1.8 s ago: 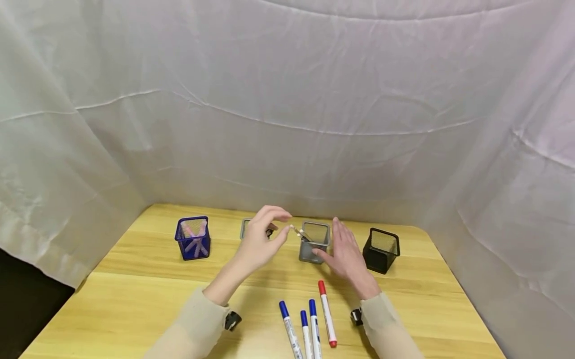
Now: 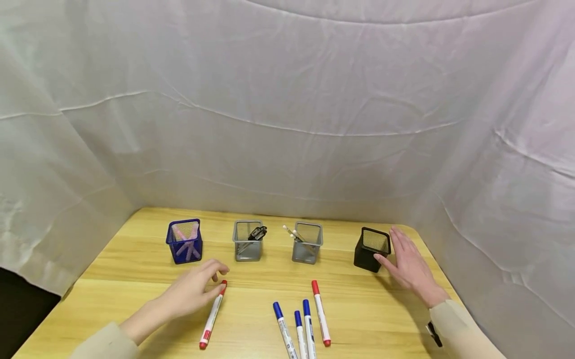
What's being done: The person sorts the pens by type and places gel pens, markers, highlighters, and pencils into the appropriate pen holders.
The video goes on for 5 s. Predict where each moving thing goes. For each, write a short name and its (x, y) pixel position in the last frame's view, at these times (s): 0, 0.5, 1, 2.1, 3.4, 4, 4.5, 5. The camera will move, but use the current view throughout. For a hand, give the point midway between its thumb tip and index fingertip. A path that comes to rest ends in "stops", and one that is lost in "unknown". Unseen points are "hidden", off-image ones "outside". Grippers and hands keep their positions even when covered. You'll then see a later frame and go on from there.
white marker with red cap: (213, 315) (214, 315) (208, 312) (247, 288) (326, 255) (358, 236) (366, 223) (365, 235)
left hand: (229, 280) (229, 292) (229, 293) (261, 269) (335, 237) (360, 219) (365, 210) (366, 220)

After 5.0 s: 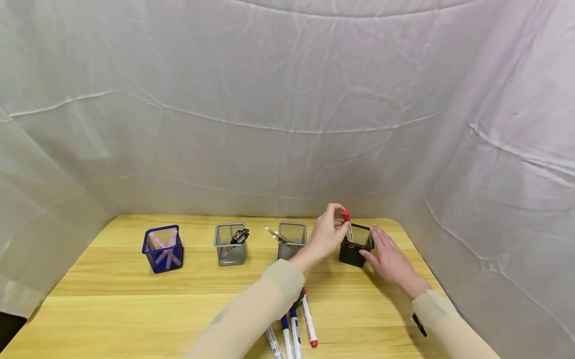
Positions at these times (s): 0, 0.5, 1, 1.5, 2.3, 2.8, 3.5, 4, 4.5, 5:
left hand: (350, 218) (351, 229) (351, 228) (348, 223) (327, 234) (301, 253) (276, 295) (270, 316) (268, 319) (266, 320)

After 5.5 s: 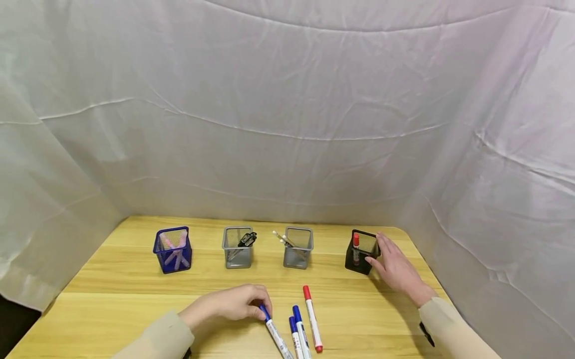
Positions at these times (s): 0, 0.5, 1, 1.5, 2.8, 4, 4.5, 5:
white marker with blue cap: (277, 335) (279, 326) (275, 304) (301, 271) (351, 230) (358, 246) (360, 250) (360, 251)
left hand: (269, 317) (271, 304) (278, 279) (297, 251) (345, 219) (359, 237) stops

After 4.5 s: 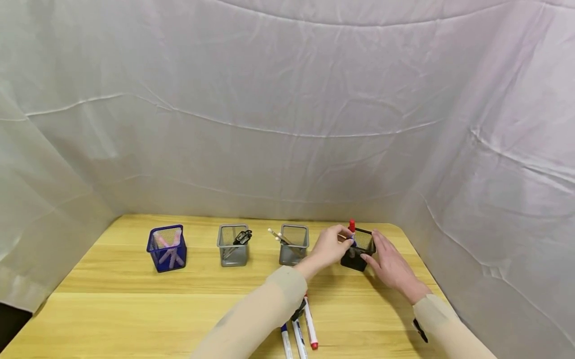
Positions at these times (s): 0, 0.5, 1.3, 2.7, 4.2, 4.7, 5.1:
left hand: (355, 238) (352, 235) (337, 236) (289, 296) (281, 329) (279, 324) (281, 323)

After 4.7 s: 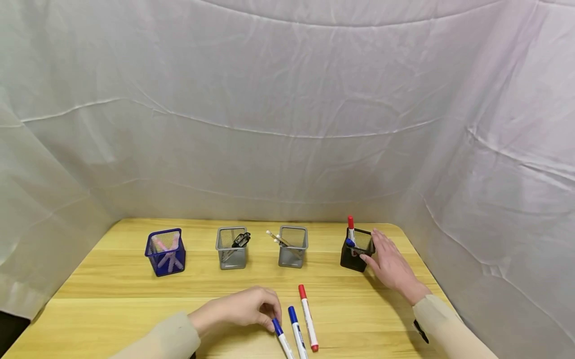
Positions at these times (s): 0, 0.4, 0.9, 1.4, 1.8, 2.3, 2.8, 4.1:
white marker with blue cap: (284, 343) (286, 342) (292, 341) (301, 326) (312, 300) (324, 272) (340, 250) (346, 232)
left hand: (279, 326) (280, 325) (288, 321) (298, 301) (303, 273) (312, 248) (328, 231) (342, 221)

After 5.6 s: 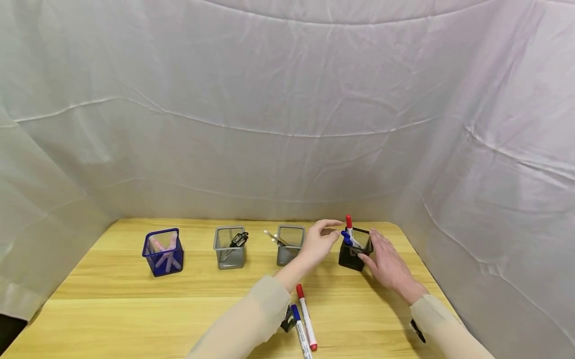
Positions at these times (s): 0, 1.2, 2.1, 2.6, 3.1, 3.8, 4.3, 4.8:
white marker with blue cap: (302, 335) (302, 335) (302, 335) (302, 334) (301, 336) (302, 337) (303, 332) (307, 324)
left hand: (342, 227) (307, 264) (300, 307) (298, 319) (296, 326) (297, 325) (299, 317) (307, 299)

